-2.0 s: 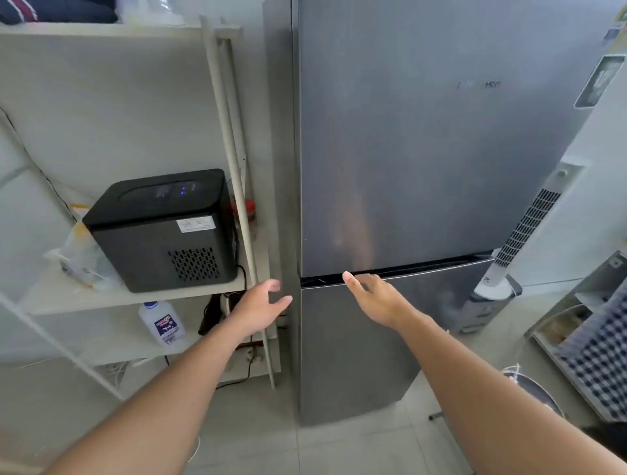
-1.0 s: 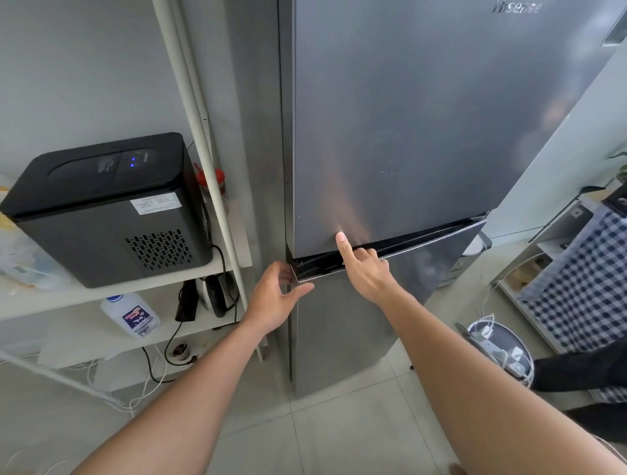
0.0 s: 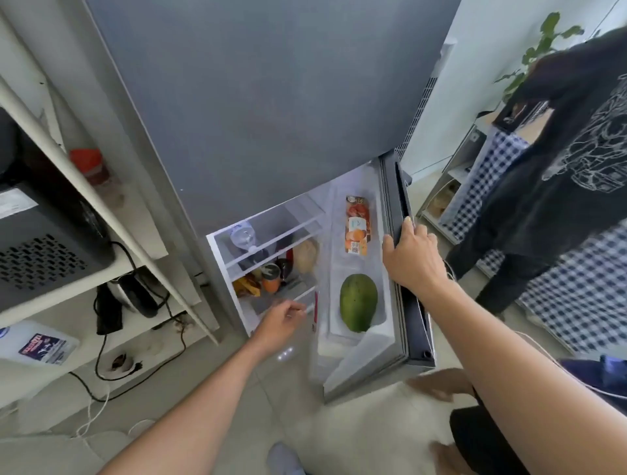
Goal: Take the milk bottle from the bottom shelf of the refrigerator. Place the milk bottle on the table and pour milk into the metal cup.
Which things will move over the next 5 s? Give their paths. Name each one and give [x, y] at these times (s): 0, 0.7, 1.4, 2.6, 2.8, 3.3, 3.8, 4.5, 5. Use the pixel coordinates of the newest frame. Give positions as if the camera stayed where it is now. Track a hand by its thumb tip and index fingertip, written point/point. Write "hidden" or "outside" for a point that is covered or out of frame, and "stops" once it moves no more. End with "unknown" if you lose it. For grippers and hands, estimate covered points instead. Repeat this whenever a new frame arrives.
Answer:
gray lower refrigerator door: [377, 289] [408, 286] [412, 282] [322, 294] [313, 291] [302, 282] [306, 266] stops
white plastic milk bottle: hidden [353, 316] [353, 320] [216, 329] [194, 329] [180, 324] [176, 323] [146, 382] outside
blue bottle cap: hidden hidden [335, 296] [199, 287] [176, 287] [158, 282] [151, 282] [80, 368] outside
left hand: [304, 312]/[306, 311] [372, 329]/[380, 340] [334, 306]/[342, 312] [185, 295]/[188, 335] [162, 294]/[164, 338] [142, 291]/[142, 336] [139, 292]/[157, 319] [90, 388]/[109, 403] outside
right hand: [389, 234]/[409, 221] [424, 245]/[435, 218] [427, 244]/[437, 216] [316, 237]/[347, 214] [297, 244]/[317, 221] [265, 266]/[269, 229] [220, 304]/[220, 260] [163, 392]/[119, 342] outside

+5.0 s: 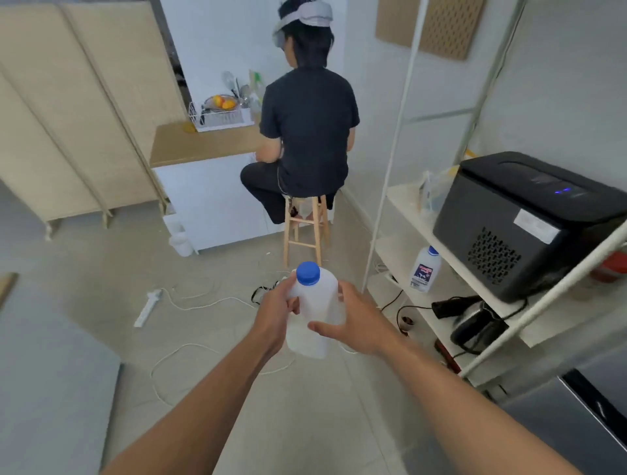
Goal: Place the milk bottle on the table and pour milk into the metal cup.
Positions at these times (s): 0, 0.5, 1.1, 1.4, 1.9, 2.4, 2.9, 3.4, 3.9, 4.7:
white plastic milk bottle: [312, 312] [174, 303] outside outside outside outside outside outside outside outside
blue bottle cap: [308, 272] [164, 269] outside outside outside outside outside outside outside outside
left hand: [296, 277]/[300, 297] [147, 278]/[158, 288] outside outside outside outside outside outside outside outside
right hand: [313, 325]/[329, 283] [173, 314]/[188, 272] [0, 380]/[6, 336] outside outside outside outside outside outside outside

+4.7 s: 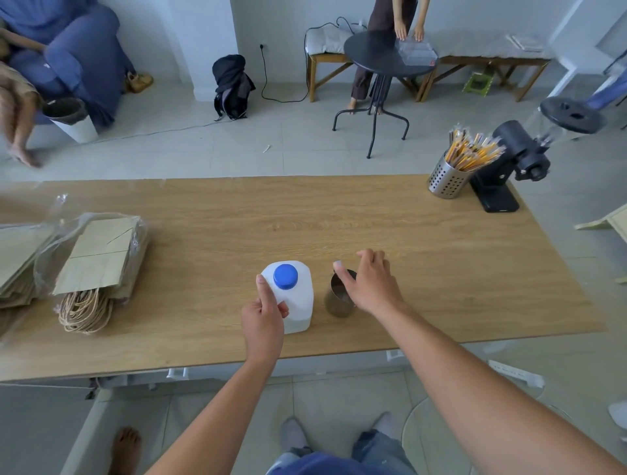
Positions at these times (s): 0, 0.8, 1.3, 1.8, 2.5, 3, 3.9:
white plastic milk bottle: [289, 297] [291, 303] [292, 301] [296, 288] [297, 285] [300, 288] [292, 311]
blue bottle cap: [285, 276] [287, 273] [287, 273] [363, 255] [370, 301] [373, 300] [380, 298]
left hand: [260, 278]/[285, 316] [263, 292]/[292, 318] [262, 286]/[286, 313] [261, 271]/[270, 297] [260, 272]/[267, 297] [268, 270]/[269, 300] [308, 279]/[287, 295]
right hand: [337, 261]/[360, 256] [277, 270]/[309, 281] [284, 282]/[288, 259] [360, 262]/[364, 245] [358, 315]/[368, 282] [339, 306]/[350, 267] [333, 304]/[343, 268]

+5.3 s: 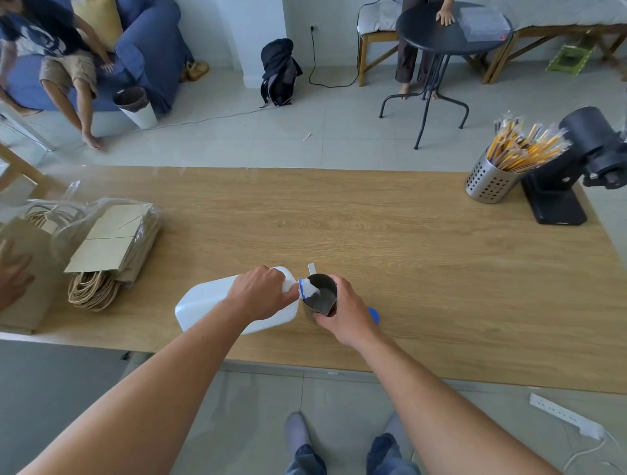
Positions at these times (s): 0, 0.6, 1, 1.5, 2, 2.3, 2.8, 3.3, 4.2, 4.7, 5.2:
white plastic milk bottle: [238, 303] [238, 303] [238, 302] [239, 301] [239, 301] [239, 301] [242, 302] [248, 299] [255, 289] stops
metal cup with handle: [319, 297] [320, 297] [321, 297] [321, 297] [322, 297] [322, 298] [325, 300] [329, 300] [334, 295] stops
left hand: [297, 281]/[267, 291] [297, 281]/[268, 292] [298, 281]/[269, 292] [299, 281]/[270, 292] [301, 282]/[272, 293] [302, 283]/[273, 294] [305, 284]/[275, 294] [309, 283]/[280, 292] [318, 277]/[288, 284] stops
right hand: [313, 315]/[325, 278] [314, 315]/[327, 278] [315, 314]/[330, 277] [316, 315]/[332, 278] [317, 316]/[334, 278] [317, 317]/[335, 279] [319, 319]/[336, 282] [323, 319]/[342, 283] [327, 313]/[347, 277] stops

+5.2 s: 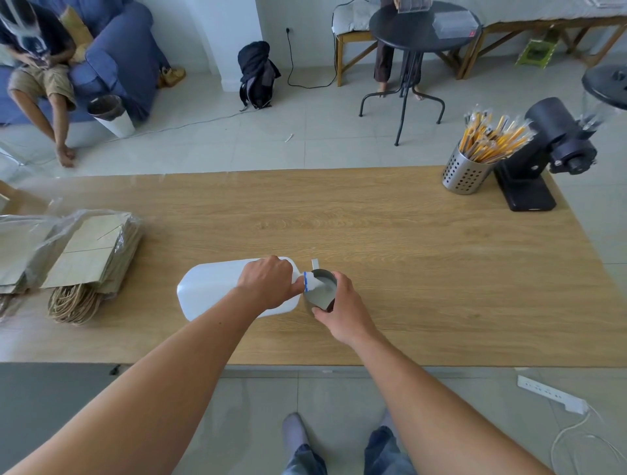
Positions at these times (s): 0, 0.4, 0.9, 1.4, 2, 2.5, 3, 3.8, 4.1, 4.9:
white plastic milk bottle: [240, 289] [239, 289] [241, 295] [250, 305] [256, 292] [249, 292] [245, 295] [239, 293] stops
blue bottle cap: hidden hidden hidden hidden [350, 312] [353, 268] [233, 267] stops
left hand: [303, 273]/[275, 282] [303, 274]/[274, 282] [303, 275]/[273, 285] [281, 278]/[251, 291] [242, 277]/[233, 305] [229, 279]/[233, 309] [227, 275]/[227, 306] [226, 266]/[218, 299] [223, 266]/[220, 299] [225, 271]/[224, 302]
right hand: [315, 308]/[333, 274] [315, 308]/[333, 274] [314, 309]/[332, 273] [313, 310]/[332, 274] [355, 322]/[352, 308] [349, 272]/[360, 265] [241, 275]/[245, 254] [265, 265]/[232, 259] [233, 276]/[256, 257] [222, 276]/[259, 261]

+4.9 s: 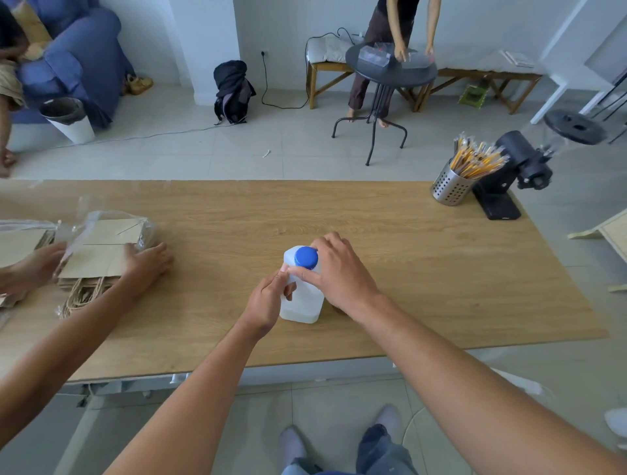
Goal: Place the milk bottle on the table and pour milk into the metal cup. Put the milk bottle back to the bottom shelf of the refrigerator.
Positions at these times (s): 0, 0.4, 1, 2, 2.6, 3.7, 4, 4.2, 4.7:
white plastic milk bottle: [302, 288] [305, 288] [337, 347] outside outside hidden hidden hidden hidden
blue bottle cap: [306, 258] [307, 261] [339, 314] outside outside hidden hidden hidden hidden
left hand: [286, 265]/[286, 295] [288, 267]/[284, 302] [317, 319]/[326, 358] outside outside unknown
right hand: [289, 269]/[316, 256] [307, 304]/[324, 250] [339, 363]/[353, 310] outside outside unknown

